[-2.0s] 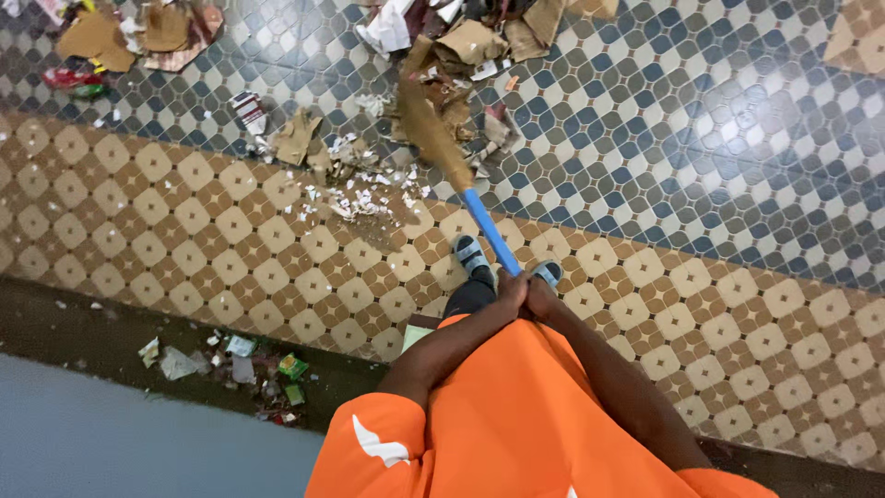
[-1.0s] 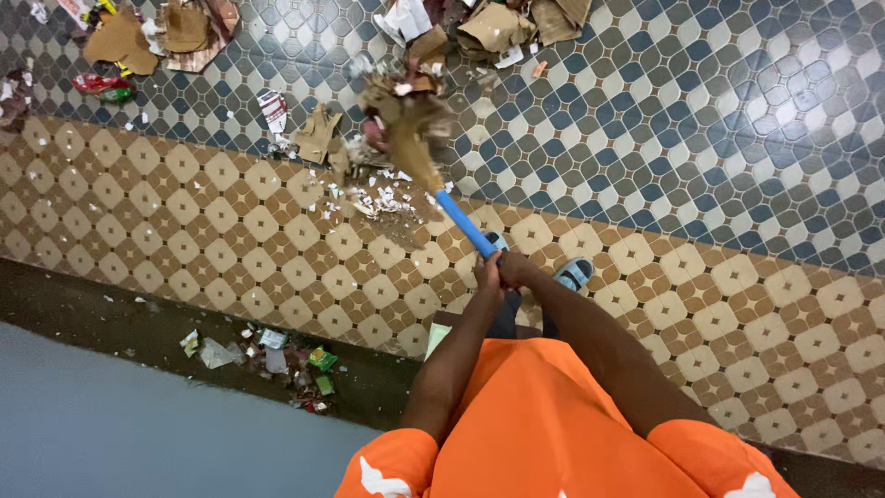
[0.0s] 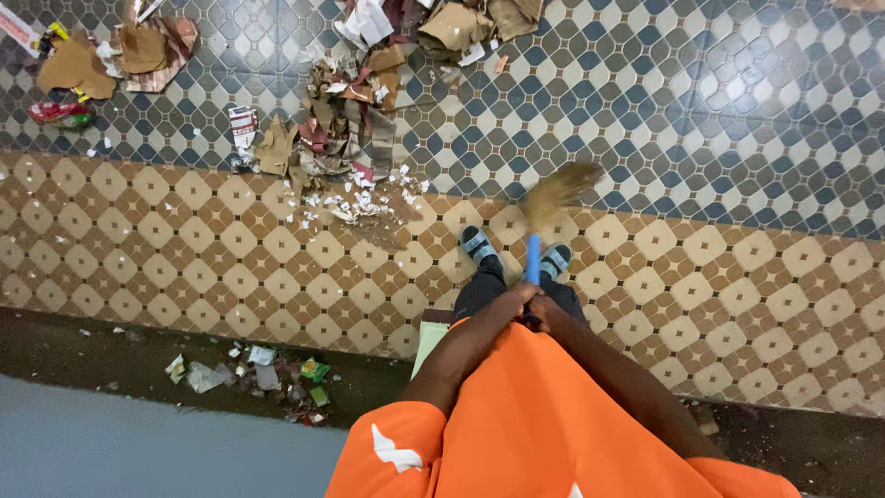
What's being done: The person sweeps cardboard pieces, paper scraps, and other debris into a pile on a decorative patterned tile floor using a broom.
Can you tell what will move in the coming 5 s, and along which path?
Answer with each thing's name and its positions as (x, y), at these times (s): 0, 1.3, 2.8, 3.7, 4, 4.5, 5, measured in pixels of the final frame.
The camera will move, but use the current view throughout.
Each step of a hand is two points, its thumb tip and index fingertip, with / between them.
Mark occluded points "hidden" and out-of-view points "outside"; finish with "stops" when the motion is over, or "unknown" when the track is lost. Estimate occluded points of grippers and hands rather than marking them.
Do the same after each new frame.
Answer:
grass broom with blue handle: (535, 232) (578, 150) (576, 42) outside outside outside (442, 47)
cross-shaped white foam piece: (368, 17) (368, 17) (368, 17) outside outside outside outside
curved tan cardboard piece: (452, 26) (452, 26) (452, 26) outside outside stops
left hand: (552, 285)/(541, 285) (597, 209)/(592, 214) (584, 102)/(578, 111) (419, 14)/(431, 17) (410, 20)/(427, 23) (560, 47)/(557, 62) (496, 83)/(503, 97)
right hand: (511, 304)/(513, 310) (561, 223)/(559, 233) (559, 99)/(548, 108) (425, 61)/(433, 67) (420, 58)/(425, 54) (518, 82)/(518, 87) (479, 106)/(483, 115)

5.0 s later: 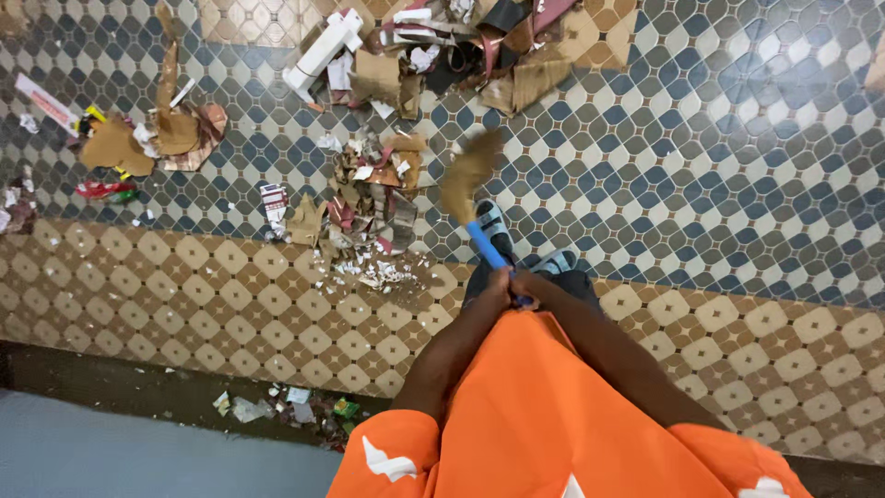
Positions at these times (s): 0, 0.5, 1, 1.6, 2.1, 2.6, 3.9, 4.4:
grass broom with blue handle: (469, 221) (446, 173) (671, 79) (662, 93) (491, 53) (398, 72) (620, 104) (481, 143)
cross-shaped white foam piece: (322, 53) (322, 53) (322, 53) (322, 53) (322, 53) outside (260, 47) (260, 47)
folded brown cardboard sheet: (526, 86) (526, 86) (526, 86) (526, 86) (505, 62) (494, 74) (494, 74) (403, 76)
curved tan cardboard piece: (376, 76) (376, 76) (376, 76) (376, 76) (376, 76) (306, 26) (302, 102) (302, 102)
left hand: (518, 255)/(524, 262) (536, 221)/(547, 228) (678, 176)/(674, 185) (667, 162)/(655, 171) (542, 103)/(546, 111) (472, 102)/(484, 102) (640, 170)/(628, 179) (568, 160)/(570, 169)
right hand: (503, 287)/(506, 292) (545, 263)/(548, 261) (641, 195)/(634, 199) (651, 167)/(644, 176) (540, 133)/(544, 137) (491, 136)/(497, 135) (616, 180)/(615, 190) (596, 195)/(596, 194)

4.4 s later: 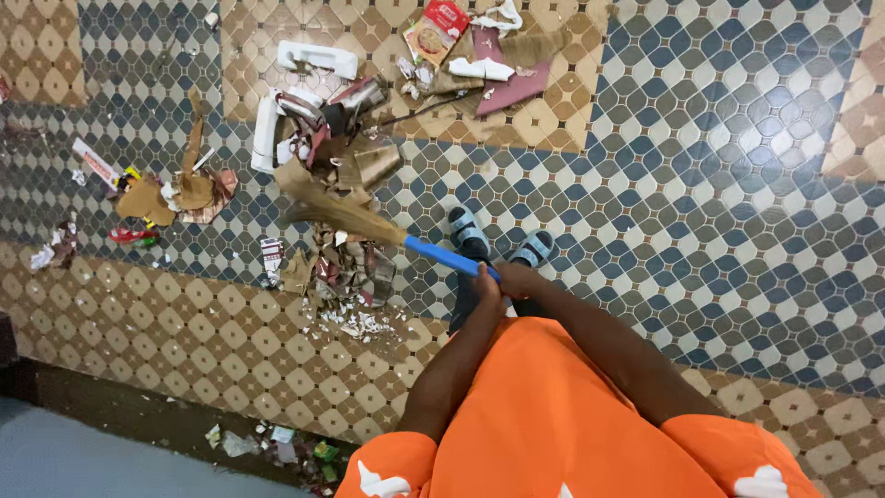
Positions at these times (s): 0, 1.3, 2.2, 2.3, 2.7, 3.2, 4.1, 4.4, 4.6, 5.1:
grass broom with blue handle: (404, 239) (400, 214) (420, 226) (405, 213) (527, 153) (587, 141) (464, 63) (578, 36) (679, 25) (593, 30)
notched white foam piece: (318, 58) (318, 58) (318, 58) (318, 58) (318, 58) (318, 58) outside (296, 61) stops
red printed food carton: (436, 30) (436, 30) (436, 30) (436, 30) (436, 30) (436, 30) outside outside stops
large maroon cardboard piece: (512, 87) (512, 87) (512, 87) (512, 87) (512, 87) (512, 87) outside (392, 30) stops
curved white paper strip: (499, 17) (499, 17) (499, 17) (499, 17) (499, 17) (499, 17) outside stops
twisted white paper wad: (480, 69) (480, 69) (480, 69) (480, 69) (480, 69) (480, 69) outside (345, 11) stops
folded brown cardboard sheet: (371, 163) hidden (373, 166) (353, 174) (372, 167) stops
left hand: (480, 256)/(487, 261) (469, 259)/(466, 265) (467, 273)/(471, 278) (465, 261)/(465, 269) (530, 246)/(527, 248) (586, 195)/(588, 208) (542, 112)/(552, 117) (635, 133)/(630, 138) (670, 135)/(663, 144) (603, 95)/(607, 111)
right hand: (501, 289)/(504, 287) (473, 291)/(478, 291) (465, 297)/(468, 307) (465, 297)/(469, 306) (508, 268)/(504, 268) (571, 198)/(560, 210) (538, 151)/(544, 159) (612, 156)/(605, 162) (639, 147)/(635, 152) (577, 113)/(572, 124)

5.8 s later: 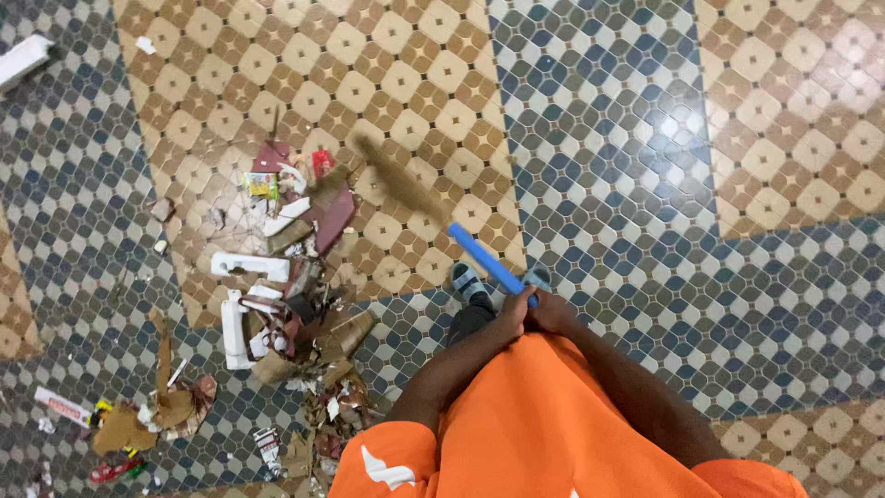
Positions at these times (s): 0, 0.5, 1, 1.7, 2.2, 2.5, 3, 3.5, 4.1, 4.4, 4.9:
grass broom with blue handle: (449, 225) (654, 200) (527, 208) (692, 158) (534, 150) (447, 133) (621, 13) (504, 26) outside outside (334, 26)
left hand: (533, 279)/(534, 286) (642, 267)/(640, 275) (593, 241)/(600, 248) (678, 230)/(670, 236) (583, 197)/(592, 205) (546, 153)/(555, 164) (612, 87)/(614, 104) (570, 40)/(583, 46) outside outside/(530, 14) (394, 27)/(402, 33)
right hand: (525, 308)/(530, 299) (612, 265)/(607, 273) (589, 258)/(590, 269) (651, 229)/(645, 240) (568, 212)/(571, 223) (544, 172)/(543, 179) (594, 93)/(591, 96) (566, 72)/(574, 79) outside/(568, 4) (520, 1)/(520, 12) (400, 46)/(408, 45)

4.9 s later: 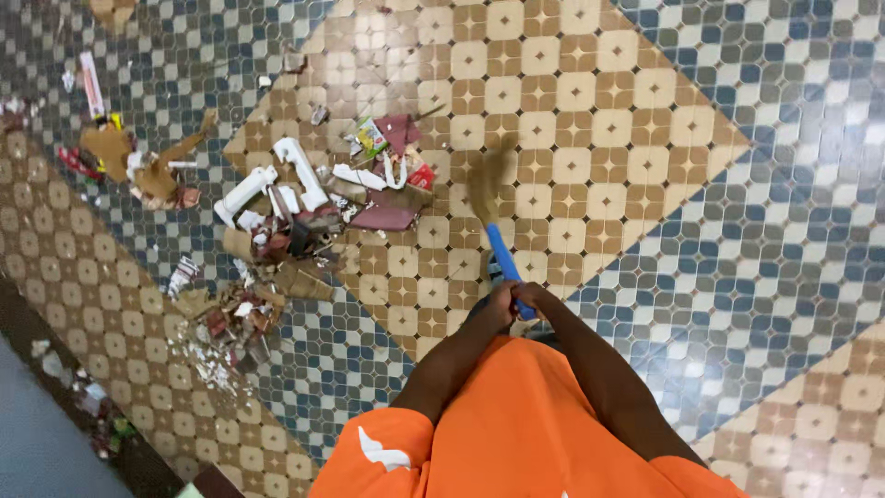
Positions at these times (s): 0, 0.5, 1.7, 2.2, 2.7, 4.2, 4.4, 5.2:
grass broom with blue handle: (491, 224) (561, 128) (591, 12) (528, 50) (387, 19) outside outside outside
left hand: (520, 277)/(520, 285) (565, 218)/(563, 215) (578, 111)/(575, 126) (502, 97)/(500, 109) (461, 68)/(461, 84) outside outside outside
right hand: (504, 298)/(509, 304) (547, 230)/(542, 237) (577, 109)/(578, 114) (516, 126)/(516, 131) (444, 92)/(447, 91) outside outside outside

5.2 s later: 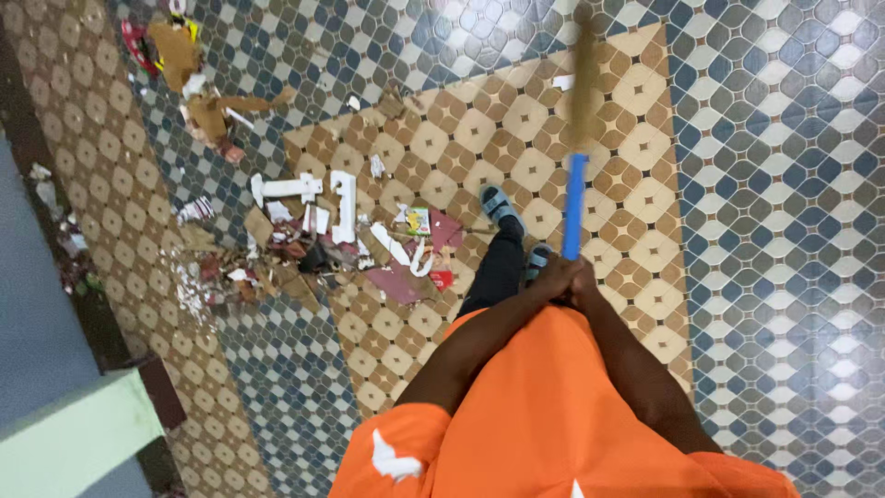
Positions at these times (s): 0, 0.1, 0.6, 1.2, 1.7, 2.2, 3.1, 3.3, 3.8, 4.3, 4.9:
grass broom with blue handle: (578, 154) (624, 160) (473, 114) (599, 43) (664, 42) outside outside outside outside outside outside
small white paper scrap: (561, 83) (561, 83) (464, 38) (254, 11) stops
left hand: (586, 255)/(581, 263) (596, 240)/(582, 247) (513, 174)/(521, 195) (582, 146)/(569, 160) (661, 104)/(660, 129) (664, 74)/(659, 97) (611, 37)/(615, 67) outside/(607, 23) outside outside outside
right hand: (563, 253)/(556, 254) (581, 236)/(568, 237) (491, 185)/(489, 196) (555, 144)/(550, 149) (618, 112)/(611, 124) (636, 89)/(628, 99) (587, 42)/(581, 52) (580, 9)/(573, 22) outside outside outside

